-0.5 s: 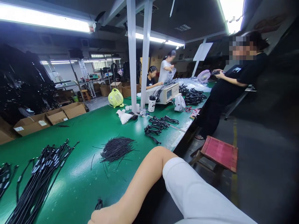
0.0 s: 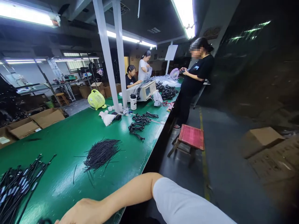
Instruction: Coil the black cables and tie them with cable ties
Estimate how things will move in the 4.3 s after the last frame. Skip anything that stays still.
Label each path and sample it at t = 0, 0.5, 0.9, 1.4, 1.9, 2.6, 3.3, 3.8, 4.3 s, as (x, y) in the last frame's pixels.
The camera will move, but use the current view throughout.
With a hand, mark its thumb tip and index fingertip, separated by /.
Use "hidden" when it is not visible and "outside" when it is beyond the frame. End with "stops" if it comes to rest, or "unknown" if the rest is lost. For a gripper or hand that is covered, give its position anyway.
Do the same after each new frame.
black cable: (45, 221) outside outside outside (76, 221) hidden hidden hidden hidden
smaller bunch of black cables: (19, 193) (19, 193) (19, 193) (19, 193) (19, 193) (19, 193) outside outside outside
right hand: outside outside outside (77, 215)/(80, 204) (76, 209)/(67, 217) (123, 136)/(117, 132) outside outside outside

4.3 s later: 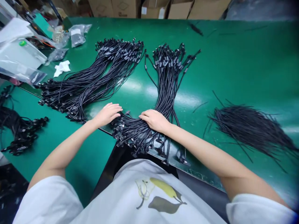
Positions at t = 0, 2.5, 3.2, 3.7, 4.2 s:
black cable: hidden (160, 167) (174, 160) (172, 171) (193, 156)
left hand: (120, 115)/(123, 111) (164, 175)/(158, 177) (172, 163)/(164, 170) (172, 174)/(165, 177) (194, 159)/(184, 163)
right hand: (144, 119)/(138, 118) (156, 156)/(150, 154) (182, 162)/(173, 153) (169, 180)/(172, 171) (275, 125)/(268, 124)

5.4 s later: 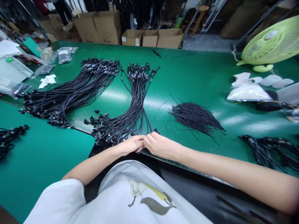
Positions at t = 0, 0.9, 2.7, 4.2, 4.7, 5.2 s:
black cable: (146, 143) (133, 145) hidden hidden hidden hidden
black cable: hidden hidden hidden (134, 40) (151, 101) (148, 121)
left hand: (149, 144)/(146, 146) (130, 124)/(140, 136) (137, 114)/(138, 113) (106, 78)/(113, 82) (129, 128)/(134, 133) (114, 109)/(117, 109)
right hand: (149, 143)/(151, 145) (138, 145)/(138, 145) unknown

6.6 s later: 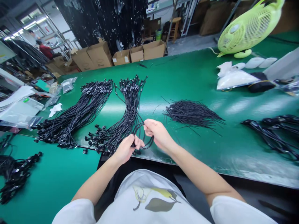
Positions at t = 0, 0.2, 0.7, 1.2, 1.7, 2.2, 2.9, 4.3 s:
black cable: (143, 135) (139, 137) (144, 145) (149, 148) (152, 143) (137, 136) hidden (152, 131)
left hand: (134, 132)/(137, 142) (141, 140)/(145, 143) (142, 144)/(150, 155) (147, 144)/(155, 155) (154, 141)/(157, 143) (135, 126)/(137, 132) (143, 136)/(142, 144) (152, 132)/(153, 135)
right hand: (144, 120)/(145, 129) (141, 122)/(136, 126) (144, 122)/(138, 131) (141, 120)/(143, 132) (148, 119)/(146, 128) (141, 137)/(140, 129) (146, 142)/(142, 138) (171, 122)/(169, 124)

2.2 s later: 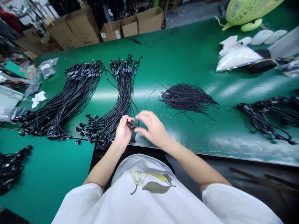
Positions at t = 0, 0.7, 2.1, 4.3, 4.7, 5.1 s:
black cable: (130, 126) hidden (146, 119) (139, 132) (148, 119) (160, 124)
black twist tie: hidden hidden (163, 108) (141, 124) (147, 124) hidden
left hand: (128, 115)/(130, 121) (136, 126)/(135, 134) (145, 120)/(147, 124) (145, 126)/(141, 115) (147, 126)/(145, 115) (156, 136)/(158, 122)
right hand: (134, 127)/(134, 118) (139, 131)/(136, 127) (166, 109)/(164, 110) (147, 127)/(145, 127) (148, 122)/(149, 131) (158, 125)/(154, 125)

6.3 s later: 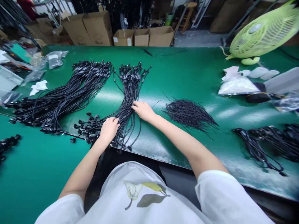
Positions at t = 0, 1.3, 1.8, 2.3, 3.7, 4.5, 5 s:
black cable: hidden (122, 106) (113, 102) (135, 134) (145, 144) (143, 147) (149, 149)
left hand: (120, 125)/(121, 121) (97, 109)/(101, 106) (88, 113)/(94, 106) (135, 139)/(136, 144) (144, 145)/(148, 154) (145, 149)/(141, 154) (152, 148)/(145, 155)

